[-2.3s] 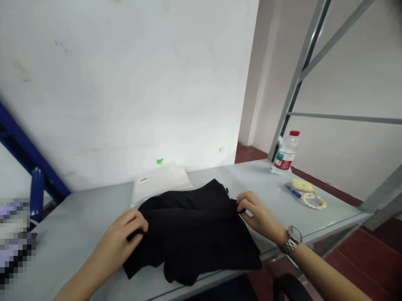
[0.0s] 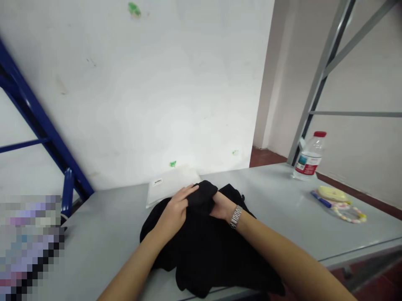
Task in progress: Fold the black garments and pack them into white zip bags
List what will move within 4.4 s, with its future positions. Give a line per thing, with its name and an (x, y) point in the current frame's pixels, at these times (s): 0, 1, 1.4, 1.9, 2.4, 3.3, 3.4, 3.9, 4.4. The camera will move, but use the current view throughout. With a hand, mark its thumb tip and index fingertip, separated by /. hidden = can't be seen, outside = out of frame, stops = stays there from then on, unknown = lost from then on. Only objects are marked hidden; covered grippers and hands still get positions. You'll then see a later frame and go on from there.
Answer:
black garment: (201, 196) (203, 186) (195, 193) (198, 186) (209, 165) (222, 178) stops
black garment: (210, 249) (210, 249) (210, 249) (210, 249) (210, 249) (210, 229) (209, 219) (202, 212) (198, 222)
white zip bag: (170, 184) (172, 182) (167, 191) (179, 195) (213, 170) (221, 176) stops
left hand: (186, 201)/(200, 193) (165, 190)/(168, 192) (175, 189)/(177, 193) (197, 204)/(200, 208) (193, 227)/(193, 228) (181, 229)/(184, 231) (181, 218)/(182, 221) (168, 201)/(170, 200) (160, 248)/(159, 249)
right hand: (201, 184)/(194, 190) (205, 183)/(203, 183) (196, 190)/(193, 191) (198, 187)/(194, 188) (207, 171)/(205, 164) (250, 236)/(240, 231) (242, 215)/(237, 210) (229, 192)/(225, 193) (246, 220)/(245, 223)

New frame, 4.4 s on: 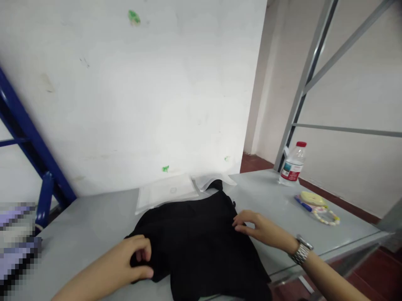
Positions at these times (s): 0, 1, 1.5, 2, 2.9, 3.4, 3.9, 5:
black garment: (192, 230) (174, 200) (162, 196) (179, 201) (180, 211) (172, 204) (181, 196) (187, 208)
left hand: (150, 259)/(149, 260) (167, 194)/(169, 187) (157, 197)/(157, 186) (174, 204)/(175, 193) (173, 199)/(176, 206) (173, 198)/(168, 194) (176, 194)/(173, 187) (171, 199)/(172, 204)
right hand: (237, 226)/(236, 229) (180, 222)/(178, 228) (178, 217)/(176, 215) (182, 203)/(178, 192) (188, 199)/(179, 198) (180, 210)/(178, 200) (191, 196)/(185, 190) (187, 202)/(184, 199)

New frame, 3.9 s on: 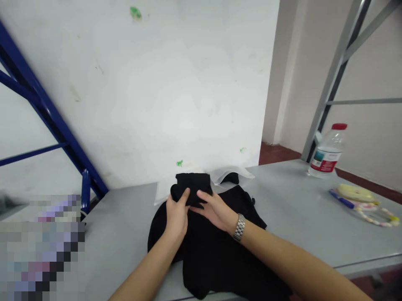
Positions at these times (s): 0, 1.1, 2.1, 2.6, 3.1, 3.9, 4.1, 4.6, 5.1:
black garment: (192, 189) (199, 200) (219, 176) (227, 166) stops
black garment: (210, 249) (210, 249) (210, 249) (210, 249) (214, 229) (208, 214) (207, 216) (203, 221) (215, 210)
white zip bag: (167, 186) (174, 188) (207, 175) (224, 168) stops
left hand: (187, 187)/(185, 180) (184, 192)/(185, 196) (206, 268)/(211, 240) (195, 271)/(204, 257) (197, 224)/(191, 229) (178, 203)/(177, 199) (176, 201)/(176, 200) (169, 235)/(169, 238) (206, 224)/(209, 216)
right hand: (202, 189)/(197, 183) (199, 195)/(197, 191) unknown

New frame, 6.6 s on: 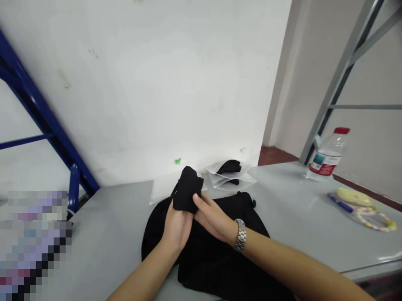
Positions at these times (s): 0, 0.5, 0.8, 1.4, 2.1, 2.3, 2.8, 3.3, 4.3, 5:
black garment: (187, 190) (198, 192) (196, 203) (198, 202) (212, 182) (215, 181) (195, 203) (206, 195) hidden (209, 214)
white zip bag: (163, 186) (163, 186) (163, 186) (163, 186) (175, 184) (177, 185) (171, 187) (182, 185) (194, 198) (211, 209)
left hand: (185, 194)/(184, 180) (192, 207)/(192, 187) (192, 192)/(193, 189) (199, 198)/(194, 191) (175, 197)/(174, 192) (175, 199)/(176, 196) (185, 197)/(189, 200) (196, 200)/(198, 205) (218, 218)/(222, 219) (207, 205)/(200, 192)
right hand: (195, 196)/(189, 183) (204, 190)/(200, 180) (209, 185)/(197, 185) (211, 182)/(199, 185) (217, 183)/(220, 174) (221, 177)/(223, 164) (203, 195)/(196, 185) (205, 187)/(203, 185) unknown

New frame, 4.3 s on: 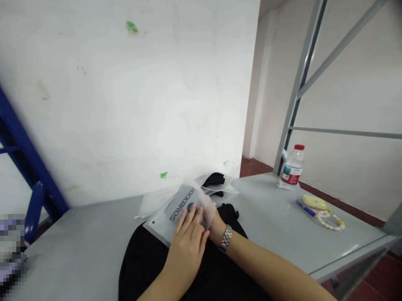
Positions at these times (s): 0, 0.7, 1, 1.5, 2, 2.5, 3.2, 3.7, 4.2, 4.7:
black garment: hidden (196, 229) (184, 214) (207, 171) stops
black garment: (210, 268) (210, 268) (210, 268) (210, 268) (210, 268) (202, 262) (190, 245) (195, 259) (209, 251) (182, 211)
white zip bag: (180, 213) (198, 223) (186, 211) (209, 173) stops
left hand: (204, 232)/(208, 233) (193, 219)/(187, 207) (181, 209)/(175, 199) (174, 243)/(170, 218) outside/(194, 295) (177, 273)/(175, 271) (148, 234)/(148, 232) (143, 295)/outside (190, 267)/(190, 257) (179, 208)/(175, 187)

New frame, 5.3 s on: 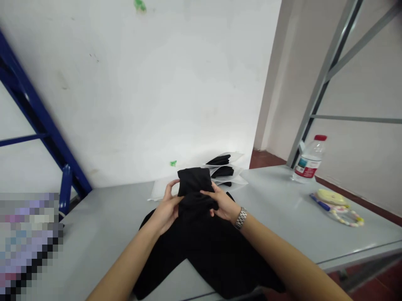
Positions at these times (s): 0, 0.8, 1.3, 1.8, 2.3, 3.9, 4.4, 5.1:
black garment: (195, 192) (203, 188) (198, 192) (194, 205) (205, 202) (219, 158) stops
black garment: (201, 244) (201, 244) (201, 244) (201, 244) (201, 244) (201, 244) (199, 235) (202, 245)
white zip bag: (163, 187) (175, 183) (176, 184) (169, 190) (193, 205) (222, 159) stops
left hand: (186, 194)/(182, 181) (175, 191)/(176, 191) (172, 193)/(175, 195) (179, 192)/(180, 197) (209, 222)/(213, 227) unknown
right hand: (201, 193)/(199, 184) (205, 188)/(205, 183) (203, 186)/(204, 189) (195, 197)/(196, 201) (195, 199)/(191, 197) (264, 258)/(253, 256) (235, 210)/(234, 202) (254, 263)/(244, 247)

